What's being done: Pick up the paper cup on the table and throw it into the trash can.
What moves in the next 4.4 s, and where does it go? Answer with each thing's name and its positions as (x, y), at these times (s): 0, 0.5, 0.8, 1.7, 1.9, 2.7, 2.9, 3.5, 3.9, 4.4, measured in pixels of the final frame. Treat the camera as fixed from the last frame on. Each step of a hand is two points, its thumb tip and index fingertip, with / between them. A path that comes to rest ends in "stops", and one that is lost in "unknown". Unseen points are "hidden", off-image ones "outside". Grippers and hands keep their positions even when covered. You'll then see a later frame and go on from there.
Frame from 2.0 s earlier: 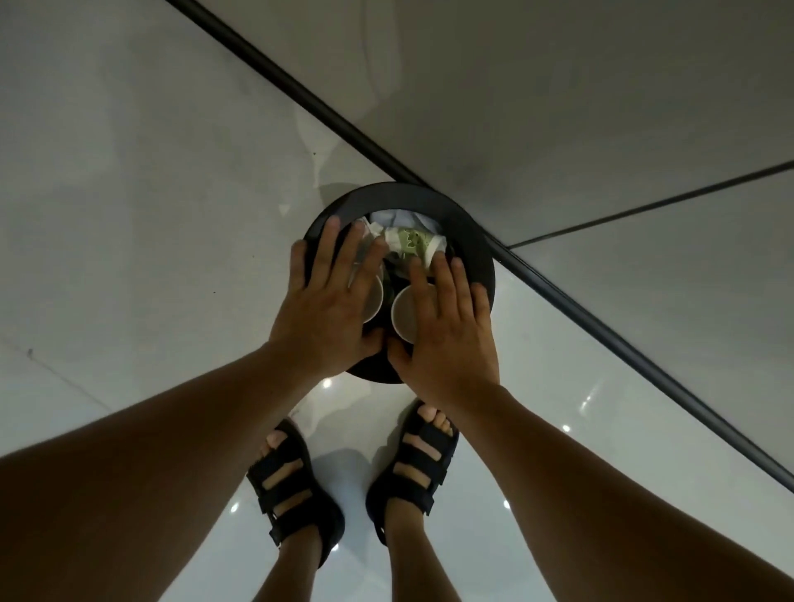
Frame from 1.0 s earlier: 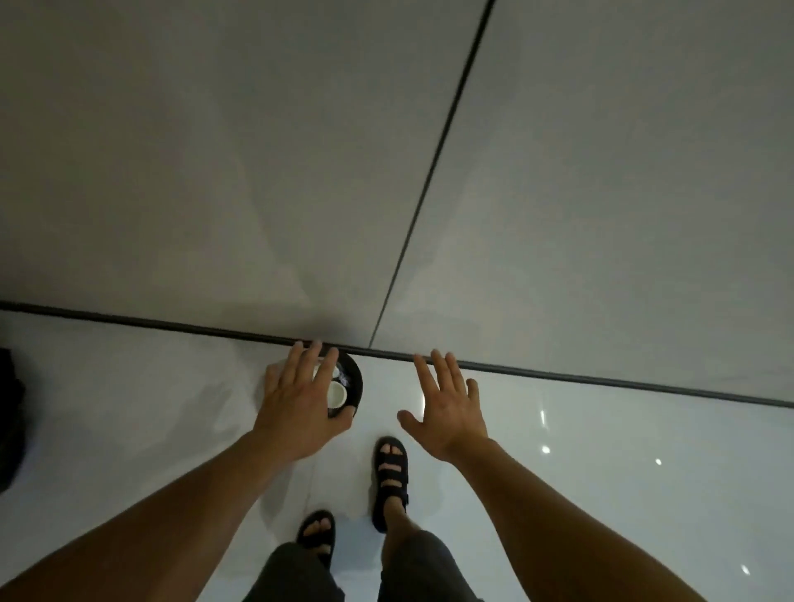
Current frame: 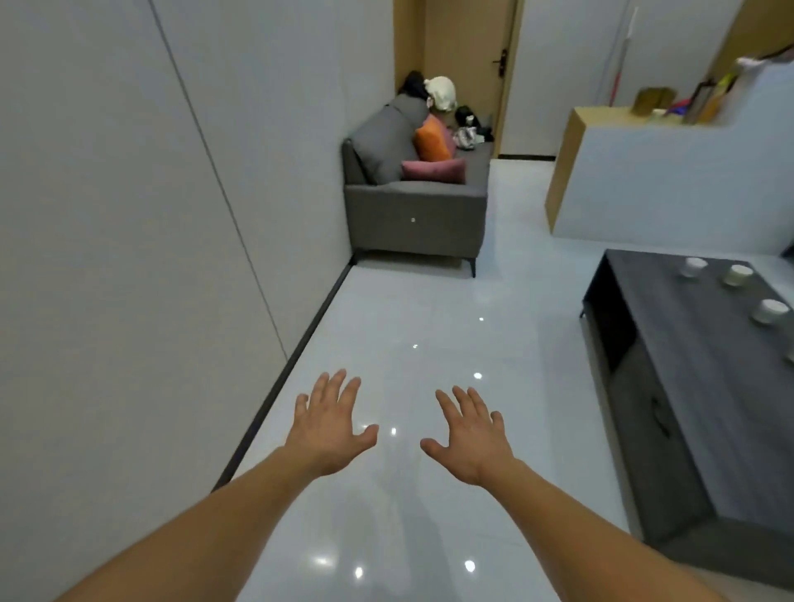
white paper cup: (790, 355) (790, 355) (790, 355) (790, 355) (790, 355) (790, 355) outside (740, 310) (685, 298) (639, 250)
white paper cup: (769, 312) (769, 312) (769, 312) (769, 312) (769, 312) (769, 312) (769, 312) (769, 312) (756, 313) (676, 255)
left hand: (376, 421)/(354, 371) (555, 332)/(545, 297) (588, 286)/(583, 258) (678, 234)/(677, 219) (688, 226)/(692, 212) (759, 276)/(773, 272) (757, 298)/(770, 296) (745, 297)/(757, 294) (697, 286)/(704, 278) (649, 243)/(651, 229)
right hand: (424, 434)/(442, 386) (592, 370)/(625, 343) (618, 331)/(653, 313) (702, 270)/(733, 262) (710, 261)/(742, 256) outside outside (754, 284)/(765, 291) (751, 309)/(762, 306) (676, 252)/(680, 248)

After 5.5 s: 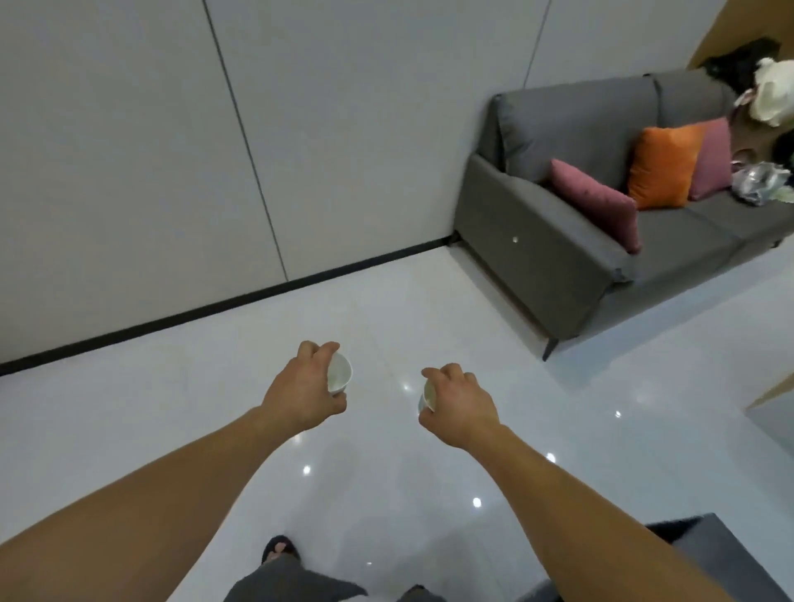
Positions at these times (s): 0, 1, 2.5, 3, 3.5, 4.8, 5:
white paper cup: (337, 372) outside outside outside outside outside hidden
white paper cup: (428, 396) outside outside outside outside outside hidden
left hand: (347, 395)/(335, 344) outside outside outside outside outside outside
right hand: (423, 409)/(424, 367) outside outside outside outside outside outside

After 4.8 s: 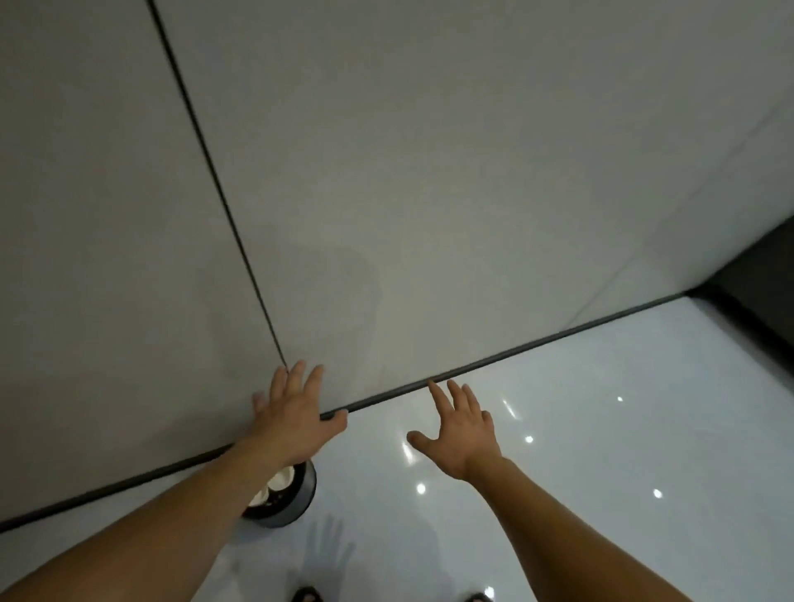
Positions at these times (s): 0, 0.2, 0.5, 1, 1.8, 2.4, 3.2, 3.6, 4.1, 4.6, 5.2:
left hand: (346, 406)/(318, 359) (479, 400)/(453, 345) (752, 462)/(724, 392) outside outside outside outside outside outside outside outside
right hand: (410, 427)/(434, 377) (538, 448)/(568, 404) (789, 536)/outside outside outside outside outside outside outside outside outside

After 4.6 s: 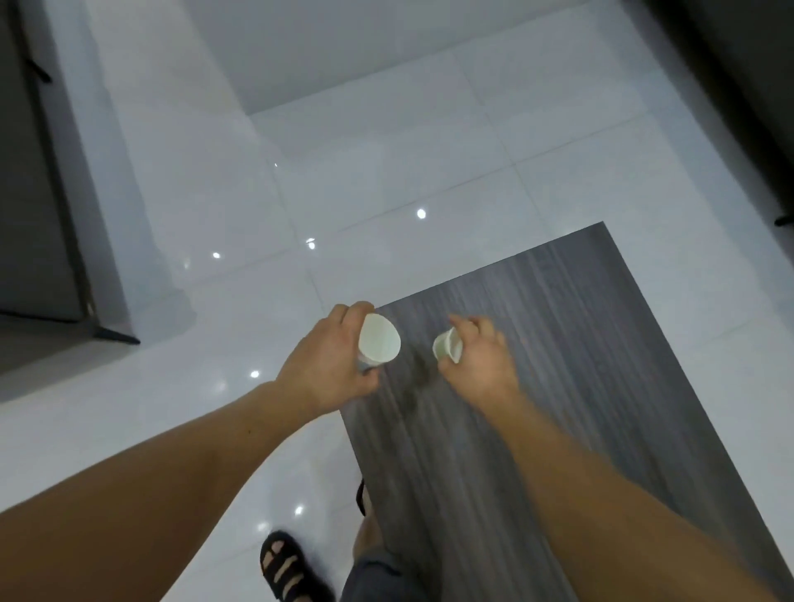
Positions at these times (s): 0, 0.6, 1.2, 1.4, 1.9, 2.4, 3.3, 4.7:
white paper cup: (377, 340) outside hidden hidden hidden hidden hidden outside
white and green paper cup: (448, 346) outside hidden hidden hidden hidden hidden outside
left hand: (381, 372)/(373, 305) outside unknown
right hand: (444, 354)/(454, 313) outside unknown

